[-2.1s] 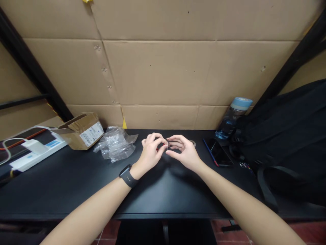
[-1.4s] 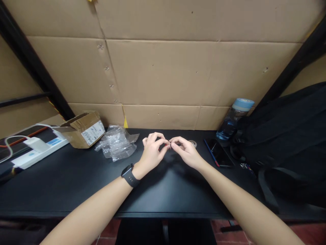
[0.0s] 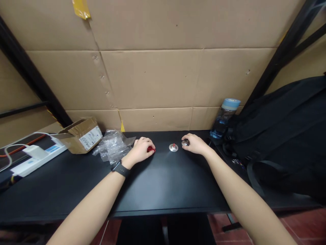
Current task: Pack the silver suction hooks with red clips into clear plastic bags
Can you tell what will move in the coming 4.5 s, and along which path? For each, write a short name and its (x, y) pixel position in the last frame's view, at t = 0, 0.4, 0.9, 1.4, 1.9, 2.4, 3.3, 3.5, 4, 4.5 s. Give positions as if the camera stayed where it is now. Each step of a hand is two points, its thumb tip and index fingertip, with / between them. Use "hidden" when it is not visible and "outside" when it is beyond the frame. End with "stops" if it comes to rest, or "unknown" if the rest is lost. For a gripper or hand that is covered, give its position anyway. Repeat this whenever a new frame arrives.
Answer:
silver suction disc: (185, 143) (186, 143) (175, 140) (167, 144) (165, 144) (164, 144) (164, 145) (164, 144) (164, 155) (167, 156)
small red clip: hidden (154, 148) (159, 144) (160, 145) (162, 144) (162, 145) (162, 145) (162, 145) (162, 158) (170, 155)
left hand: (154, 151)/(154, 150) (155, 149)/(156, 151) (160, 144)/(161, 145) (161, 142)/(161, 145) (162, 144)/(162, 143) (162, 145)/(163, 145) (163, 145)/(164, 145) (163, 145)/(164, 146) (159, 140)/(161, 142) (169, 160)/(171, 158)
right hand: (184, 146)/(182, 140) (186, 147)/(182, 139) (175, 145)/(172, 137) (166, 151)/(164, 139) (166, 151)/(165, 139) (163, 152)/(165, 140) (167, 146)/(166, 145) (166, 147)/(166, 148) (167, 155)/(168, 157) (172, 153)/(172, 155)

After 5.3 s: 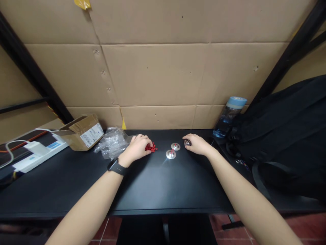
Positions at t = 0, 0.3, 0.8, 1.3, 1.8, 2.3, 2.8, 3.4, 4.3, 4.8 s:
silver suction disc: (187, 143) (187, 143) (187, 143) (172, 141) (166, 142) (166, 144) (166, 145) (166, 148) (168, 147) (171, 143)
small red clip: hidden hidden hidden (160, 143) (164, 145) (165, 145) (165, 145) (164, 148) (170, 144) (173, 142)
left hand: (150, 151)/(152, 147) (153, 150)/(153, 148) (158, 146)/(159, 148) (164, 144)/(163, 143) (164, 145)/(166, 145) (164, 145)/(165, 146) (165, 146)/(166, 148) (165, 149)/(166, 151) (169, 153)/(169, 151) (164, 149)/(166, 142)
right hand: (186, 146)/(182, 139) (187, 145)/(182, 141) (189, 146)/(184, 142) (174, 147)/(171, 137) (168, 151)/(167, 138) (166, 153)/(166, 140) (165, 155)/(170, 147) (168, 157)/(168, 150) (171, 150)/(171, 153) (175, 140)/(175, 141)

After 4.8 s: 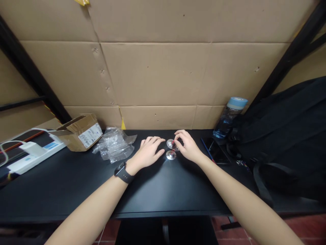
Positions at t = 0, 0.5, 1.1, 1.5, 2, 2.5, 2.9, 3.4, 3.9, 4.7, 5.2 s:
silver suction disc: hidden hidden (188, 144) (188, 143) (187, 141) (170, 142) (166, 143) (167, 144) (166, 144) (171, 155) (183, 152)
small red clip: (173, 143) (170, 145) (166, 144) stops
small red clip: hidden hidden hidden (157, 146) (159, 141) (165, 143) (165, 144) (165, 145) (166, 144) (170, 154) (183, 149)
left hand: (164, 150)/(167, 143) (153, 148)/(156, 144) (155, 148)/(157, 149) (157, 147)/(157, 149) (159, 141)/(159, 142) (163, 142)/(164, 143) (164, 143)/(164, 145) (163, 143)/(164, 144) (163, 144)/(165, 145) (171, 159)/(172, 157) (154, 148)/(157, 146)
right hand: (176, 141)/(175, 142) (172, 144)/(171, 145) (191, 148)/(186, 141) (190, 147)/(185, 140) (189, 146)/(184, 140) (171, 148)/(170, 134) (166, 151)/(169, 137) (166, 151)/(169, 138) (169, 146)/(168, 146) (172, 152)/(172, 155) (185, 148)/(185, 151)

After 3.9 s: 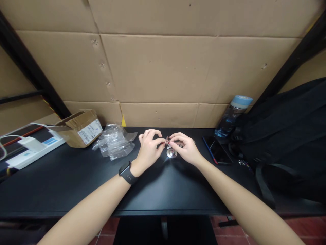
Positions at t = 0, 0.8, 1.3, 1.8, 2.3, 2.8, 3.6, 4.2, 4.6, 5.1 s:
silver suction disc: (168, 142) (172, 154) (184, 151) (181, 153) (181, 153) (181, 153) (181, 153) hidden hidden hidden
silver suction disc: hidden hidden hidden hidden (190, 143) (190, 142) (189, 136) (168, 142) stops
small red clip: (167, 142) (171, 153) (184, 148) (182, 150) (182, 150) (182, 150) (182, 150) hidden hidden hidden
small red clip: hidden hidden hidden (153, 149) (157, 142) (160, 142) (161, 142) (165, 142) stops
left hand: (164, 142)/(166, 143) (172, 158)/(173, 155) (155, 146)/(158, 144) (153, 151)/(153, 151) (157, 141)/(157, 141) (158, 141)/(160, 142) (160, 142)/(160, 143) (167, 144)/(167, 144) (165, 143)/(166, 144) (164, 143)/(166, 143)
right hand: (170, 144)/(170, 144) (173, 150)/(173, 153) (186, 147)/(187, 149) (185, 146)/(184, 146) (191, 146)/(187, 143) (190, 145)/(186, 138) (189, 141)/(186, 136) (169, 150)/(170, 137) stops

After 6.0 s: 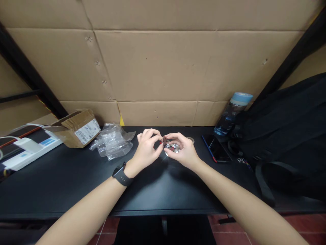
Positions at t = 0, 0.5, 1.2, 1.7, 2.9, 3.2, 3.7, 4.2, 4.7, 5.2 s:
silver suction disc: (165, 142) (164, 141) (165, 140) (165, 140) (166, 142) (166, 143) (167, 143) (171, 149) (174, 139) (176, 136)
small red clip: (162, 141) (162, 141) (162, 139) (162, 139) (165, 140) (165, 141) (167, 141) (171, 145) (176, 136) (178, 134)
left hand: (161, 143)/(162, 143) (161, 142)/(163, 143) (164, 142)/(165, 140) (163, 141)/(164, 141) (165, 142)/(165, 146) (166, 143)/(166, 147) (165, 141)/(166, 136) (169, 149)/(171, 146) (156, 145)/(162, 133) (147, 149)/(152, 147)
right hand: (165, 150)/(166, 139) (165, 148)/(169, 142) (166, 148)/(172, 142) (165, 149)/(171, 141) (169, 144)/(166, 144) (170, 146)/(165, 145) (171, 145)/(169, 146) (174, 143)/(171, 144) (179, 135)/(178, 137) (180, 133)/(179, 135)

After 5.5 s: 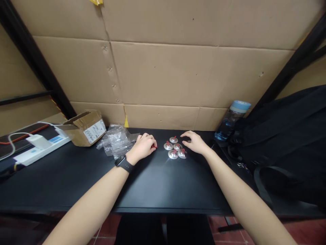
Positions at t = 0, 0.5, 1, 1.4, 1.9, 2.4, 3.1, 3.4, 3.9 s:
silver suction disc: hidden (191, 143) (191, 143) (178, 140) (171, 141) (170, 142) stops
small red clip: (155, 146) (156, 146) (159, 142) (165, 143) stops
left hand: (155, 147)/(156, 148) (156, 146)/(156, 148) (160, 142)/(159, 144) (165, 144)/(166, 145) (165, 140)/(168, 141) (169, 143)/(170, 141) stops
right hand: (183, 142)/(180, 137) (189, 146)/(187, 140) (192, 148)/(188, 142) (179, 147)/(176, 137) (171, 148)/(172, 139) (170, 149)/(170, 140) (169, 151)/(170, 140) (168, 152)/(171, 140) (172, 144)/(170, 145)

